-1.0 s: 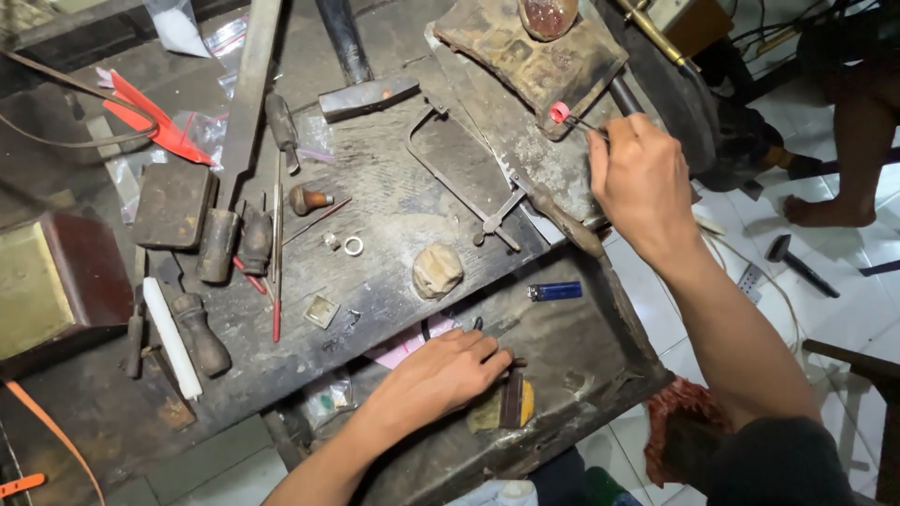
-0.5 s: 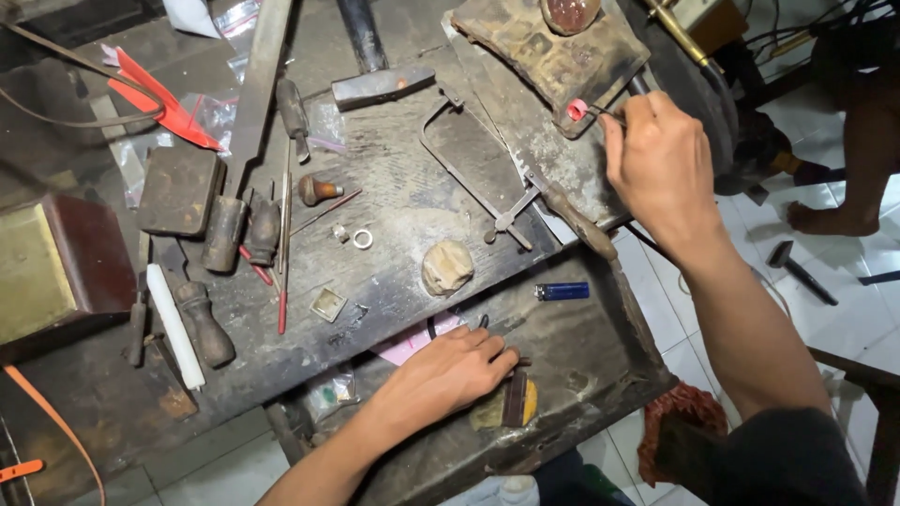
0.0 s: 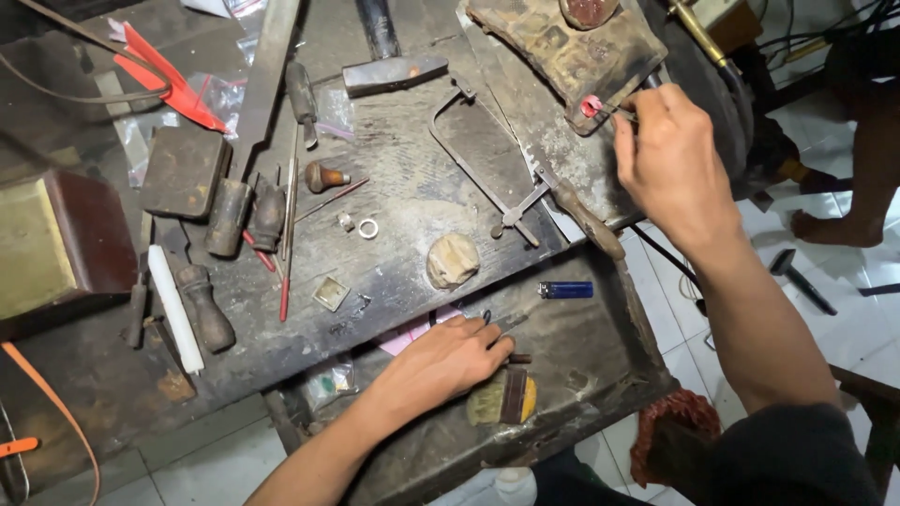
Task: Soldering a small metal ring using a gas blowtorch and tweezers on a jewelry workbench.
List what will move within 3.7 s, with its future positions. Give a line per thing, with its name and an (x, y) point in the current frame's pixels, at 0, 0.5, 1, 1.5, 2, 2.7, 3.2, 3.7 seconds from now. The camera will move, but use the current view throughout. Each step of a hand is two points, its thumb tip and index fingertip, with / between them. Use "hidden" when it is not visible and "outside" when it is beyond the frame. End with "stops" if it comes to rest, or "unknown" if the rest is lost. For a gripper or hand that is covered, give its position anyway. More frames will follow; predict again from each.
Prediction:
small pinkish metal ring: (591, 105) (594, 89) (536, 80) (496, 76) (487, 114) (483, 140) stops
metal tweezers: (622, 112) (648, 97) (570, 99) (533, 97) (527, 139) (525, 165) stops
left hand: (487, 353)/(492, 352) (488, 362)/(499, 360) (491, 371)/(500, 367) stops
right hand: (617, 113)/(632, 111) (643, 95)/(638, 100) (579, 103)/(580, 122) (543, 97)/(543, 121) (541, 137)/(540, 166) (543, 165)/(536, 194) (540, 170)/(537, 195) (547, 168)/(543, 198)

